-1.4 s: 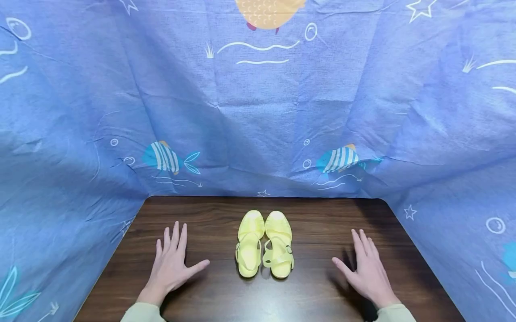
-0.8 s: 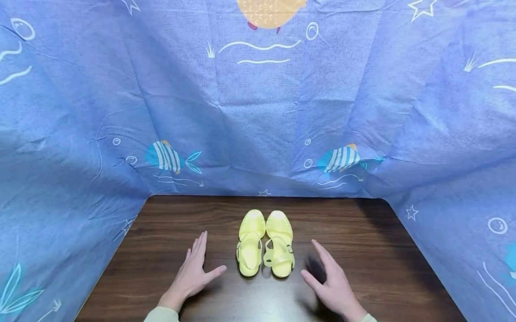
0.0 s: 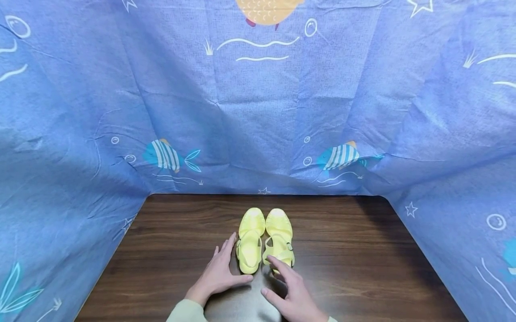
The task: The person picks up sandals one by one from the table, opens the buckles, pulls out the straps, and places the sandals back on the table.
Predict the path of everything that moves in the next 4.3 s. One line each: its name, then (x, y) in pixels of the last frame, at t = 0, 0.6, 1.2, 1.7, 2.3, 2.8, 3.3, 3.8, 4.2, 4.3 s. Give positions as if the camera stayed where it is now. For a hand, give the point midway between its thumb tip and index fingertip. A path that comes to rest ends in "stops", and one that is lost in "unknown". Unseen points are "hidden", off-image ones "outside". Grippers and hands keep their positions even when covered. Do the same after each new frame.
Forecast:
yellow buckled sandal: (251, 241) (251, 241) (250, 241) (250, 244) (247, 251) (243, 258) stops
left hand: (243, 256) (246, 260) (245, 261) (244, 264) (241, 273) (238, 282) (233, 283) (227, 273) (229, 277) (228, 277)
right hand: (265, 274) (255, 280) (253, 274) (249, 278) (247, 288) (244, 297) (253, 293) (250, 270) (230, 264) (228, 264)

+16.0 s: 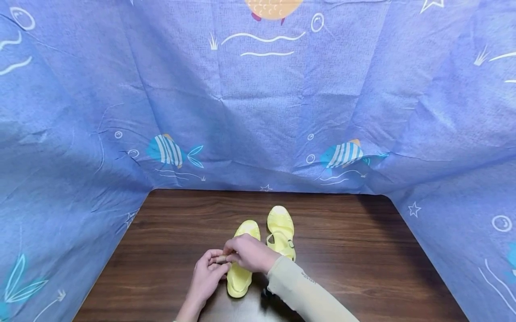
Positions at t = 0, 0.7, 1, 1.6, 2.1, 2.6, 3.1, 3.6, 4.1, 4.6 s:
right hand: (225, 260) (232, 259) (232, 261) (234, 259) (231, 260) (234, 257) (229, 260) (234, 257) stops

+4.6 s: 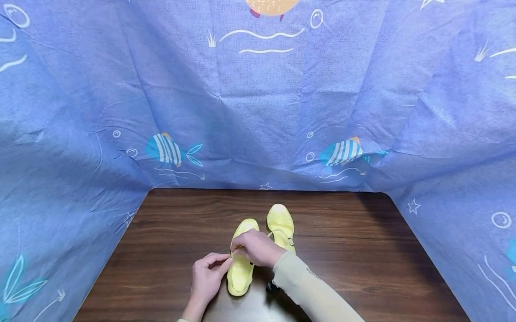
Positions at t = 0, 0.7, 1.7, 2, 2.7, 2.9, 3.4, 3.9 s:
yellow buckled sandal: (243, 257) (242, 257) (242, 256) (242, 256) (243, 256) (243, 254) (243, 242) (241, 237)
left hand: (230, 261) (228, 260) (233, 277) (232, 279) (233, 280) (234, 278) (235, 264) (231, 258)
right hand: (234, 256) (230, 265) (248, 266) (253, 282) (243, 282) (243, 278) (248, 263) (246, 258)

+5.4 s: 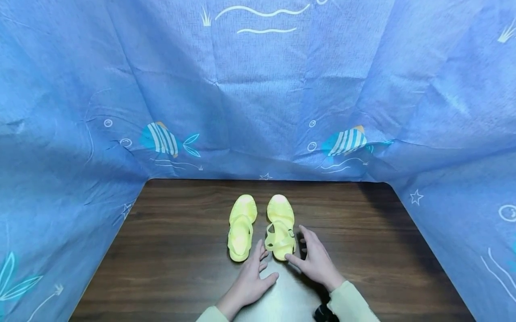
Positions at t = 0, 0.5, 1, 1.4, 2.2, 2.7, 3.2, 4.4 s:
yellow buckled sandal: (281, 227) (281, 226) (280, 230) (280, 237) (280, 245) stops
left hand: (269, 258) (274, 246) (273, 250) (273, 259) (270, 281) (271, 285) (293, 257) (293, 258)
right hand: (293, 242) (287, 245) (286, 252) (286, 261) (287, 270) (293, 266) stops

